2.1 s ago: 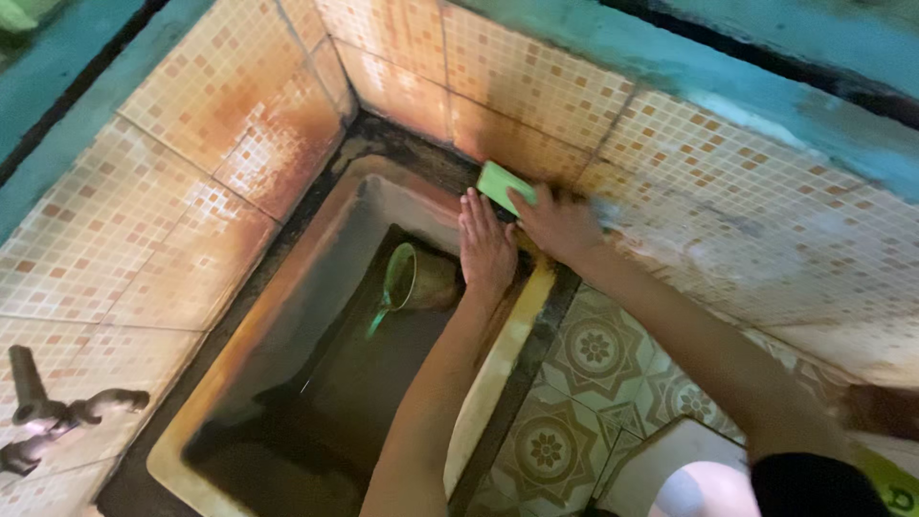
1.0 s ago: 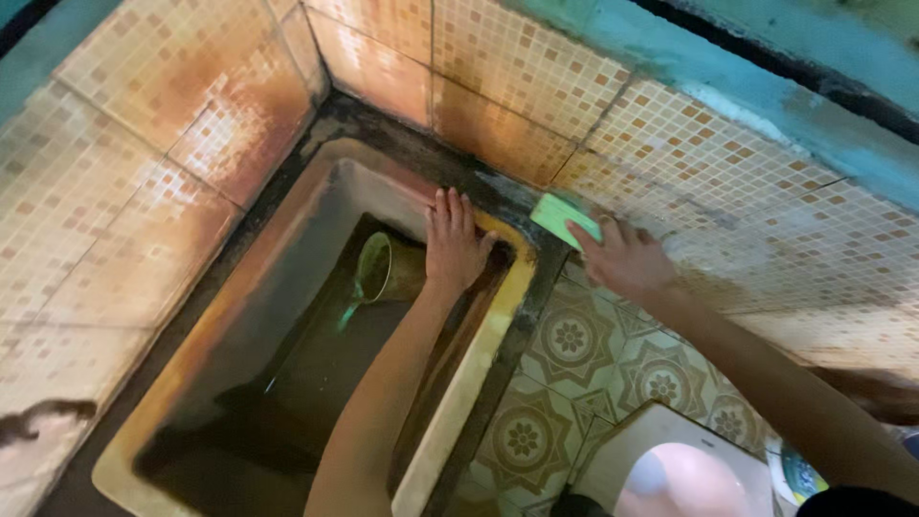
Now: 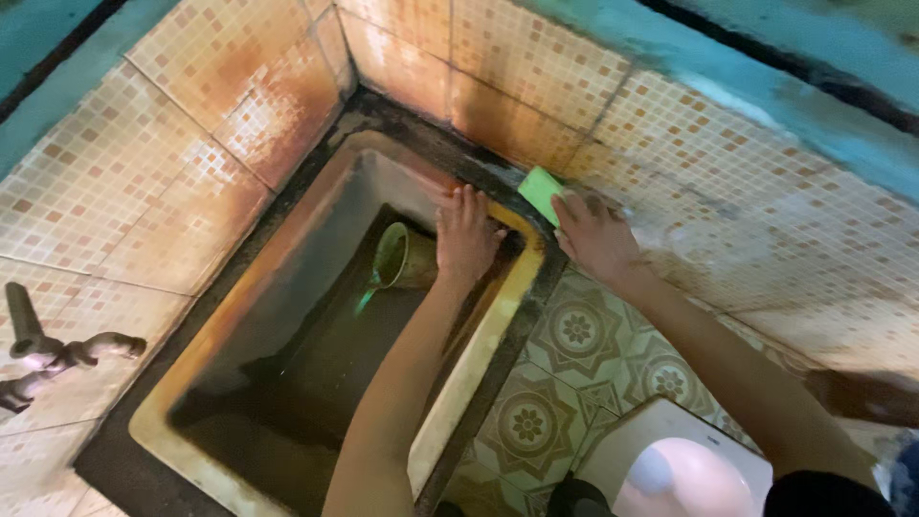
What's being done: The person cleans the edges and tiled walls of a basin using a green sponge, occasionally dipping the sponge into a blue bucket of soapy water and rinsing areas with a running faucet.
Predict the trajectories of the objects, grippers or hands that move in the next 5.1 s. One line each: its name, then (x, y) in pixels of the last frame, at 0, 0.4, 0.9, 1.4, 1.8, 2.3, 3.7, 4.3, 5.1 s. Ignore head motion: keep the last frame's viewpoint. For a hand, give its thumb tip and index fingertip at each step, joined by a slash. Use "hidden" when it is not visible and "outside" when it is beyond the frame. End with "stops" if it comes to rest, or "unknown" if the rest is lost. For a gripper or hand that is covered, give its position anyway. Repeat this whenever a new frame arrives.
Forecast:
green scrub brush with green and orange bristles: (566, 213) (479, 158) (577, 234) (483, 241) (417, 308) (449, 308) outside (728, 359) (660, 333)
bucket with blue interior: hidden hidden hidden hidden hidden hidden outside (824, 427) (722, 399)
metal faucet lever handle: (23, 314) (23, 314) (23, 314) (23, 314) (30, 332) (39, 357) hidden hidden outside
left hand: (503, 233)/(478, 191) (499, 240)/(482, 195) (499, 254)/(483, 204) (456, 278)/(434, 232) (110, 288)/(33, 293) (121, 286)/(141, 261) (861, 433)/(852, 390) (665, 334)/(672, 293) (609, 311)/(603, 291)
right hand: (560, 234)/(559, 196) (473, 172)/(469, 136) (569, 255)/(566, 217) (482, 262)/(482, 230) (408, 310)/(408, 277) (434, 308)/(436, 273) outside (708, 354)/(706, 345) (636, 333)/(636, 324)

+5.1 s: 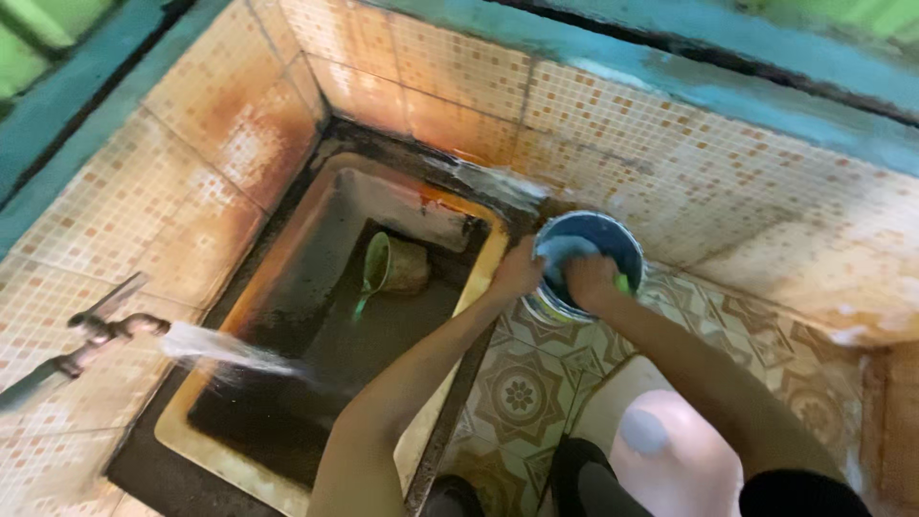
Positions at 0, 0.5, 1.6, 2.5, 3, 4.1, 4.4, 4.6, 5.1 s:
green scrub brush with green and orange bristles: (592, 276) (630, 272) (414, 105) (398, 99) (395, 89) (429, 102) (460, 116) (421, 98) (440, 130)
bucket with blue interior: (583, 269) (560, 288) stops
left hand: (542, 259)/(536, 244) (527, 241)/(530, 242) (388, 68)/(355, 86) (377, 72)/(343, 95) (356, 45)/(323, 68) (388, 63)/(370, 79) (427, 76)/(414, 91) (392, 57)/(385, 78) (396, 85)/(383, 104)
right hand: (571, 278)/(572, 272) (620, 263)/(616, 240) (519, 78)/(495, 54) (512, 86)/(488, 72) (500, 97)/(486, 80) (473, 95)/(462, 62) (478, 95)/(464, 61) (480, 99)/(464, 65) (469, 162)/(462, 175)

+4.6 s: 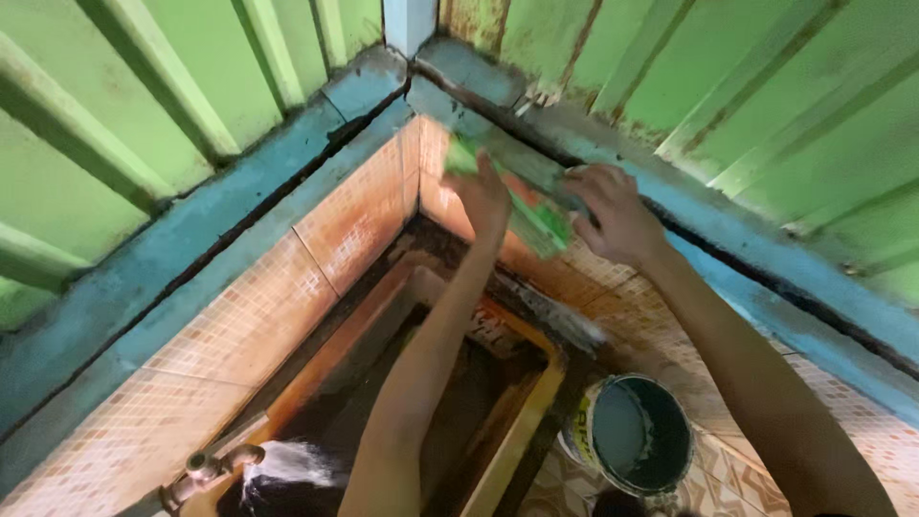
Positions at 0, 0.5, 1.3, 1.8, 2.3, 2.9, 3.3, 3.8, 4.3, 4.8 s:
green scrub brush with green and orange bristles: (507, 197) (518, 226) (534, 228) (510, 230) (499, 227) (538, 238) (527, 220) (549, 240) (526, 238) (510, 234)
left hand: (489, 159)/(475, 172) (485, 182)/(466, 192) (520, 199)/(479, 204) (500, 203)/(464, 202) (486, 209)/(452, 211) (523, 217)/(482, 208) (522, 207)/(481, 200) (544, 219)/(502, 211) (514, 222)/(484, 214) (500, 216)/(469, 208)
right hand: (574, 220)/(564, 187) (551, 273)/(538, 278) (571, 239)/(564, 231) (537, 239)/(530, 235) (527, 238)/(520, 235) (579, 260)/(558, 255) (576, 248)/(555, 248) (597, 267)/(575, 262) (568, 259)/(550, 255) (548, 248)/(529, 251)

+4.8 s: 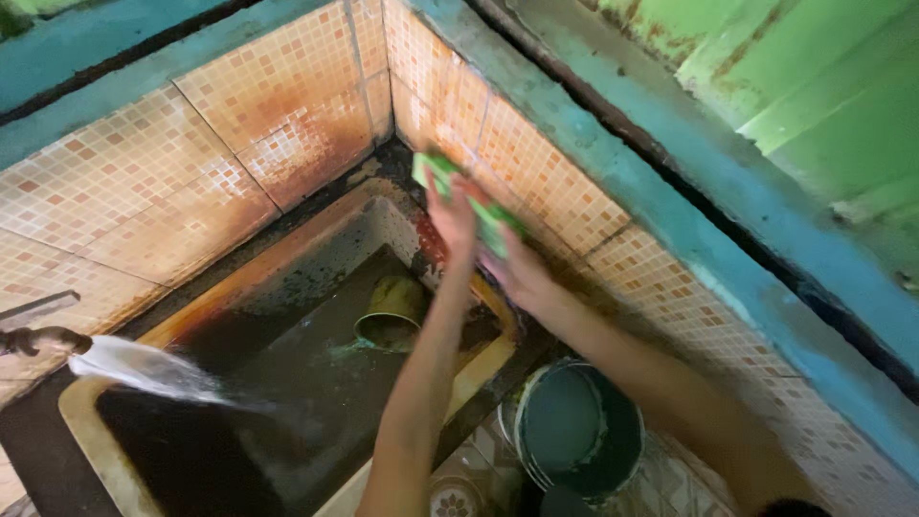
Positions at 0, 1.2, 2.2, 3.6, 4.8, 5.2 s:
green scrub brush with green and orange bristles: (467, 204) (481, 242) (473, 228) (455, 171) (631, 464) (463, 490)
bucket with blue interior: (572, 428) (572, 428) (572, 428) (572, 428) (578, 434) (487, 480)
left hand: (458, 181)/(427, 169) (486, 221)/(451, 203) (448, 209)/(427, 188) (434, 166)/(407, 134) (543, 418)/(551, 371) (411, 482)/(433, 408)
right hand: (504, 224)/(485, 226) (522, 241)/(518, 221) (513, 247)/(503, 227) (494, 288)/(486, 281) (664, 512)/(650, 463) outside/(475, 476)

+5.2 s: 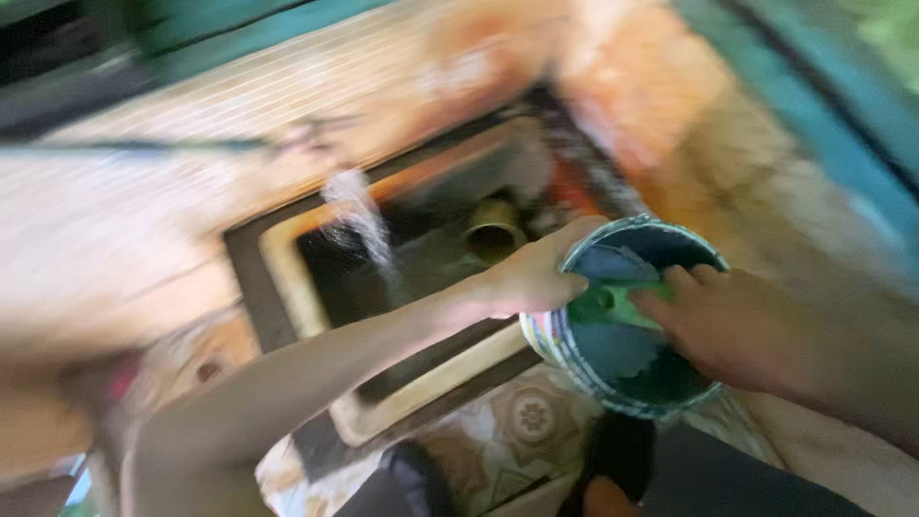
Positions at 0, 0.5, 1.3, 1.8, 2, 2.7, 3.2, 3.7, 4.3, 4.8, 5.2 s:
green scrub brush with green and orange bristles: (625, 304) (330, 329) (288, 309) (322, 242) (406, 126) (614, 93) (600, 158) (616, 174) (590, 131) (592, 153) (584, 167)
bucket with blue interior: (632, 316) (289, 343) (235, 298) (230, 279) (236, 260) stops
left hand: (585, 284)/(621, 228) (236, 351)/(226, 290) (172, 300)/(161, 251) (155, 291)/(135, 250) (138, 268)/(85, 227) (492, 188)/(483, 156) (486, 172)/(469, 141) (485, 170)/(472, 132) (493, 175)/(476, 147) (485, 167)/(477, 133) (482, 169)/(477, 136)
right hand: (674, 340)/(635, 298) (362, 339)/(333, 326) (265, 340)/(262, 314) (383, 246)/(322, 199) (483, 167)/(412, 114) (620, 123)/(584, 96) (595, 176)/(575, 152) (608, 193)/(595, 164) (574, 141)/(572, 121) (583, 182)/(582, 137) (580, 193)/(577, 153)

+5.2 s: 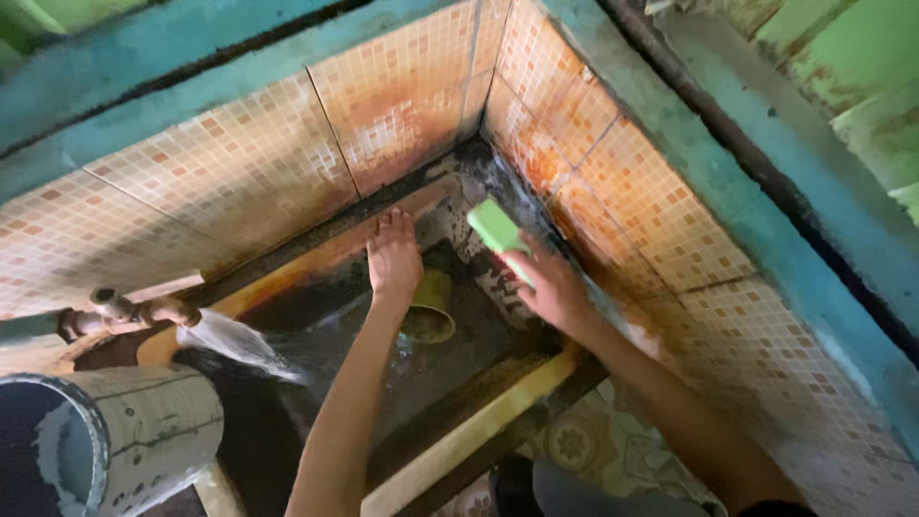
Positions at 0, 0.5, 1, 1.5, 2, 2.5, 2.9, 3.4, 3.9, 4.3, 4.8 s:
green scrub brush with green and orange bristles: (514, 251) (501, 242) (503, 234) (487, 215) (489, 205) (494, 109) (504, 69) (501, 131) (502, 125) (497, 111) (507, 67)
left hand: (411, 247)/(402, 212) (408, 251)/(399, 218) (407, 255)/(402, 220) (395, 261)/(388, 223) (370, 258)/(363, 225) (387, 119)/(360, 25) (387, 111)/(360, 28) (361, 96)/(362, 21) (362, 97)/(357, 18) (385, 111)/(355, 27) (388, 120)/(357, 35)
right hand: (513, 276)/(504, 239) (500, 270)/(483, 247) (507, 266)/(495, 226) (488, 240)/(477, 200) (481, 230)/(478, 194) (460, 152)/(501, 95) (472, 119)/(504, 57) (481, 161)/(501, 97) (480, 156)/(493, 103) (478, 127)/(494, 78) (480, 98)/(504, 33)

